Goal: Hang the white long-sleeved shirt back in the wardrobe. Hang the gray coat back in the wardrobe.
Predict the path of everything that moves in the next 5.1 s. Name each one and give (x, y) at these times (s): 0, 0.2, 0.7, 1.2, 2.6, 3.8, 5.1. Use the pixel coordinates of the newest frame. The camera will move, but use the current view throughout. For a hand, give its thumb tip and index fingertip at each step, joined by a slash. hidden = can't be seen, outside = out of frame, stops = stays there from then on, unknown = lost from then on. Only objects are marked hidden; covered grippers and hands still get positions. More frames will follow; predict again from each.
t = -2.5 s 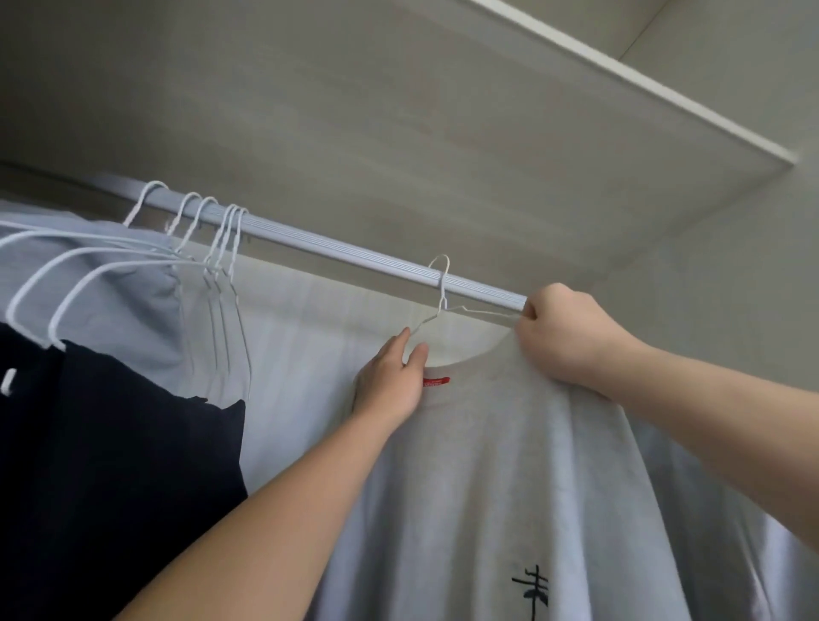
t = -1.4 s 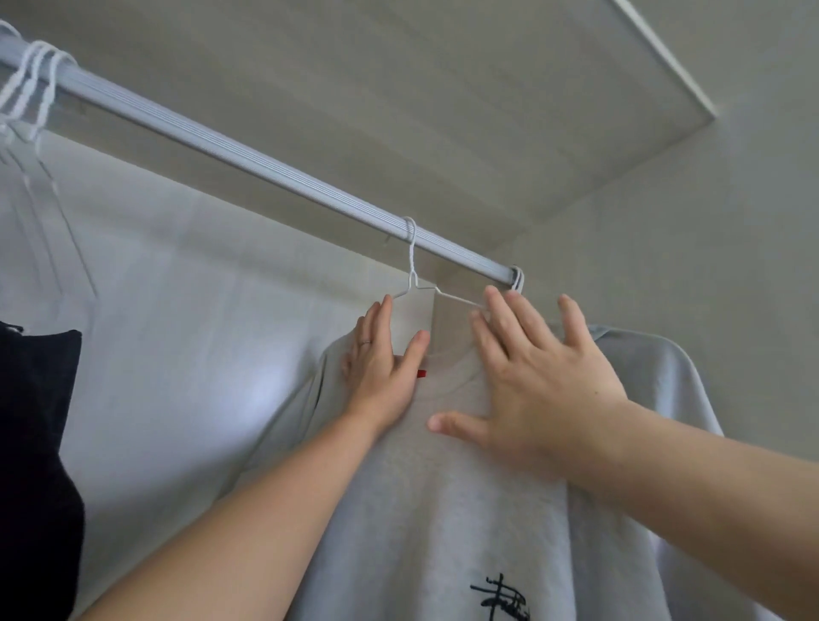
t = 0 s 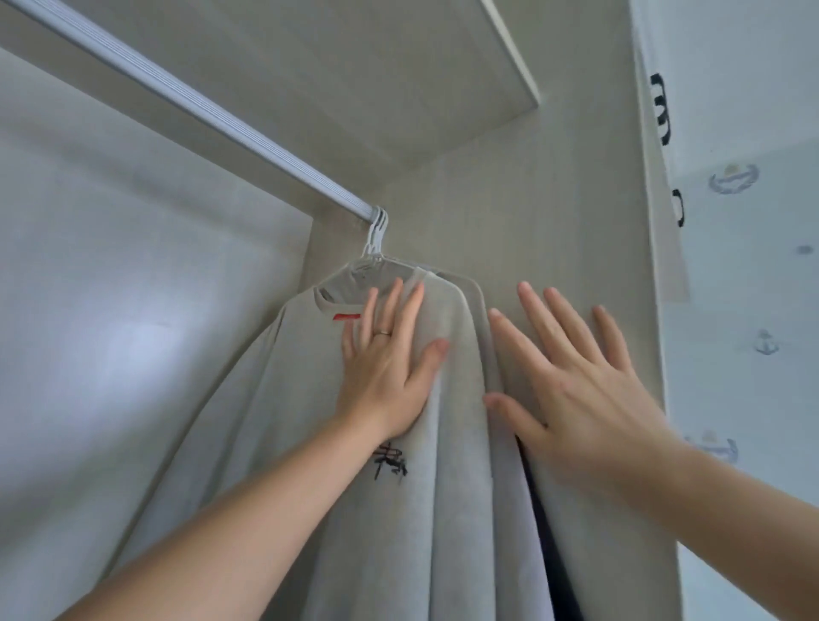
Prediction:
white long-sleeved shirt with small black logo: (365, 493) (353, 548) stops
left hand: (437, 336)/(417, 280) (591, 434)/(558, 335) unknown
right hand: (490, 391)/(497, 314) (679, 494)/(665, 373) unknown

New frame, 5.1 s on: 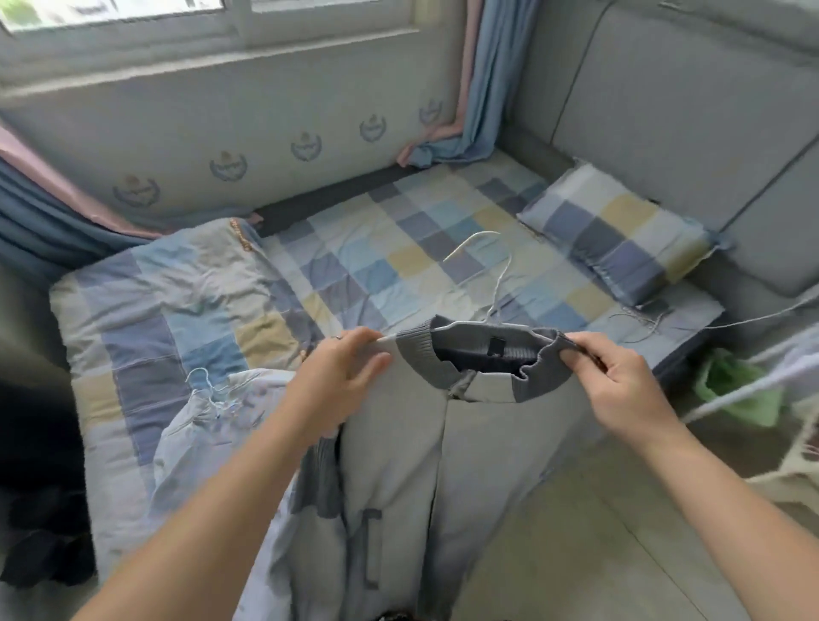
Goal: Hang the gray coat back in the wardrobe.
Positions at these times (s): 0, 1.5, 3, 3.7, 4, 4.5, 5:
gray coat with dark ribbed collar: (442, 474) outside hidden hidden hidden hidden hidden

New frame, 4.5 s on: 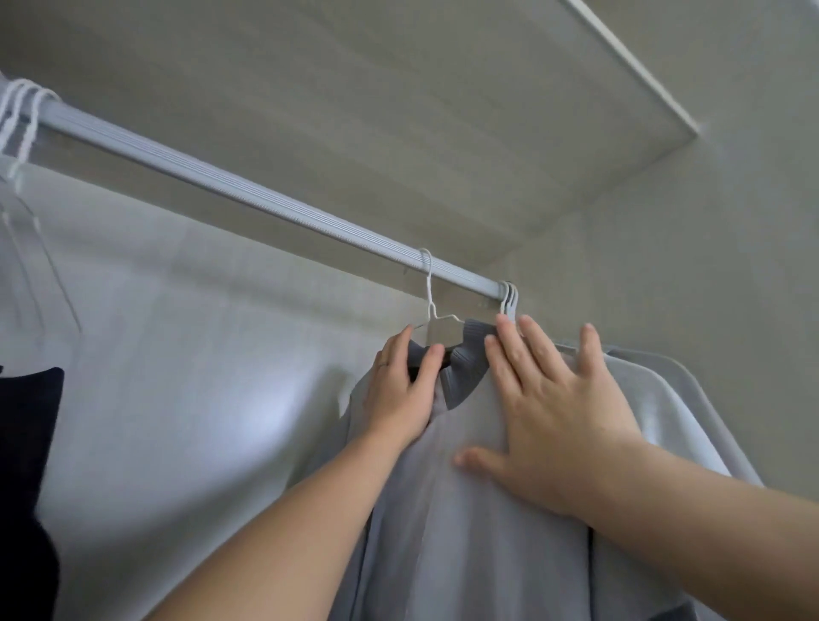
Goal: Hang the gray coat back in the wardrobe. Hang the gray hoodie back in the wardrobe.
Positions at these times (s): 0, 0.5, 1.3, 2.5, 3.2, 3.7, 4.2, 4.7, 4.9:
gray coat with dark ribbed collar: (473, 531) (573, 538) outside hidden hidden hidden hidden hidden hidden
left hand: (436, 342)/(412, 321) (516, 369)/(482, 346) (706, 419)/(625, 342) unknown
right hand: (453, 443)/(495, 325) (540, 455)/(562, 347) outside/(783, 421) unknown

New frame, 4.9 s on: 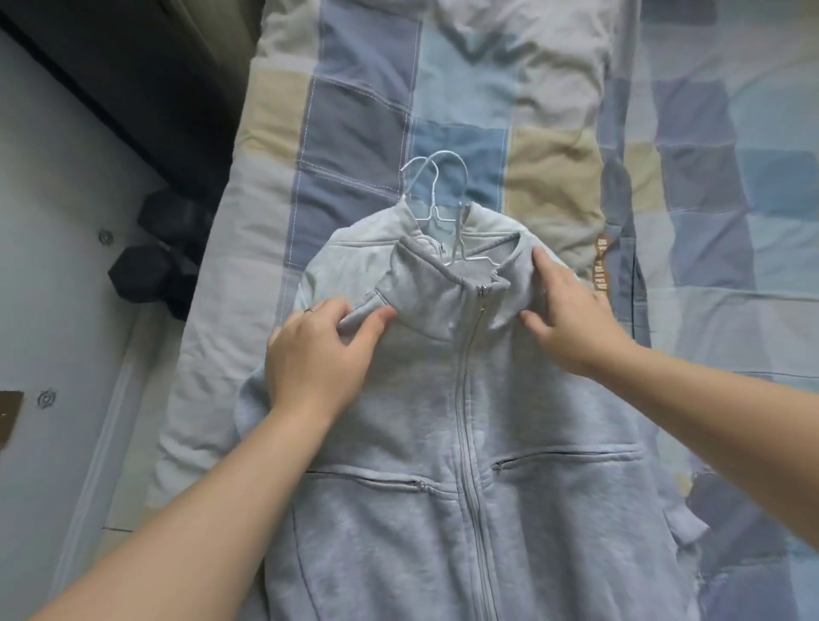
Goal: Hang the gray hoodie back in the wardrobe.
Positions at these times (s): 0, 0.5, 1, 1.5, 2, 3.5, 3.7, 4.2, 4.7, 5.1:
gray zip hoodie: (463, 455) outside outside hidden hidden hidden hidden hidden hidden hidden
left hand: (386, 308)/(337, 344) (375, 504)/(323, 580) unknown
right hand: (521, 311)/(533, 243) outside unknown

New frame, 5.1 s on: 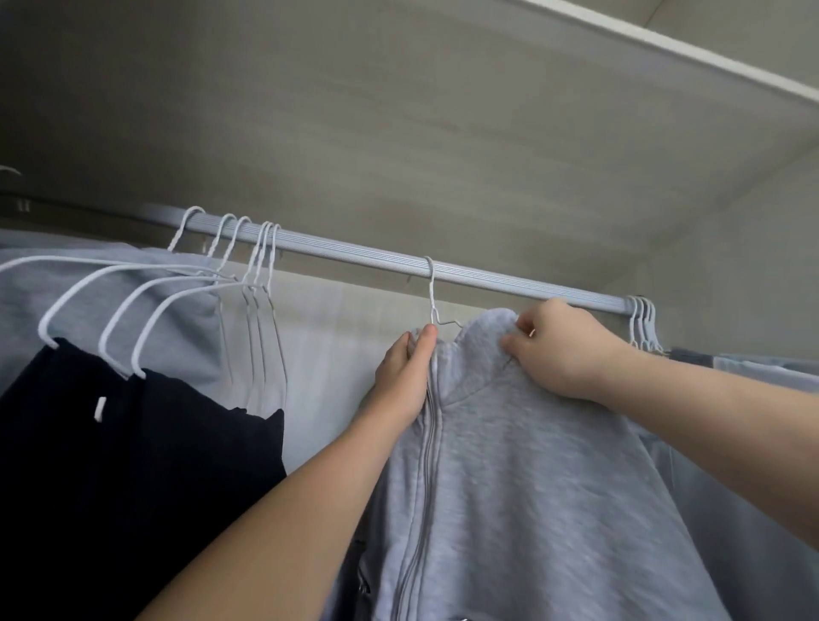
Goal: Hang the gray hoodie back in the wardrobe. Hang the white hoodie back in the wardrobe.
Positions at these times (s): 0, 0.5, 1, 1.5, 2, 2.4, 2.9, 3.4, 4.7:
gray zip hoodie: (499, 499) (558, 527) (706, 557) (773, 583) (734, 602) outside stops
left hand: (431, 322)/(442, 346) (498, 353)/(477, 350) (612, 371)/(582, 370) (642, 382)/(607, 373) (646, 386)/(587, 371) outside unknown
right hand: (503, 332)/(522, 351) (567, 423)/(587, 355) (701, 453)/(680, 355) (722, 456)/(716, 367) (759, 442)/(740, 375) outside unknown

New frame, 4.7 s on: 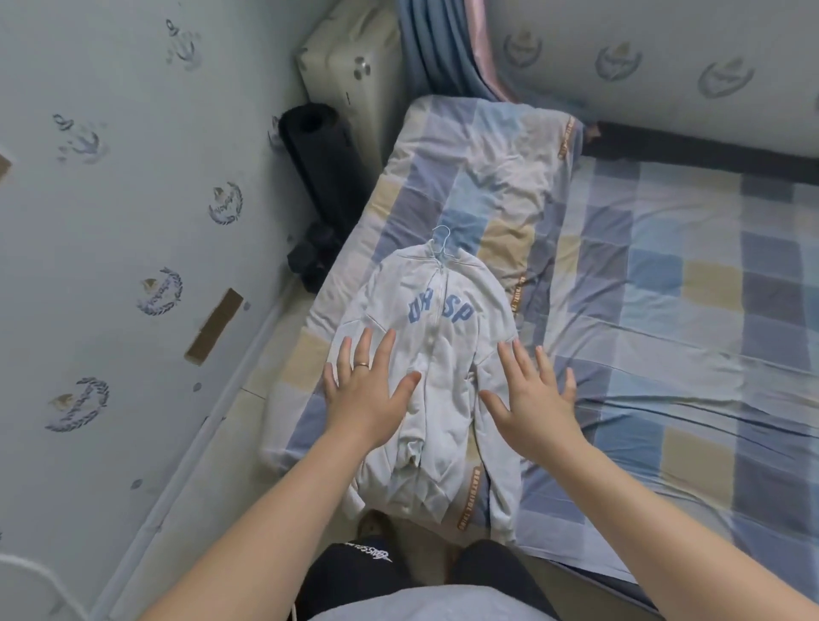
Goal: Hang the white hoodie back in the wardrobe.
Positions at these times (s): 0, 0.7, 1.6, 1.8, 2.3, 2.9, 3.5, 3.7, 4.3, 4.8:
white zip hoodie with blue letters: (433, 371) (433, 371) (441, 351) (436, 358) (438, 398) outside outside hidden hidden hidden
left hand: (412, 368)/(389, 327) (410, 290)/(405, 272) (405, 252)/(393, 257) (392, 237)/(393, 236) (416, 237)/(404, 244) outside unknown
right hand: (485, 383)/(504, 337) (456, 295)/(465, 276) (468, 262)/(469, 263) (465, 250)/(468, 250) (518, 299)/(511, 305) outside unknown

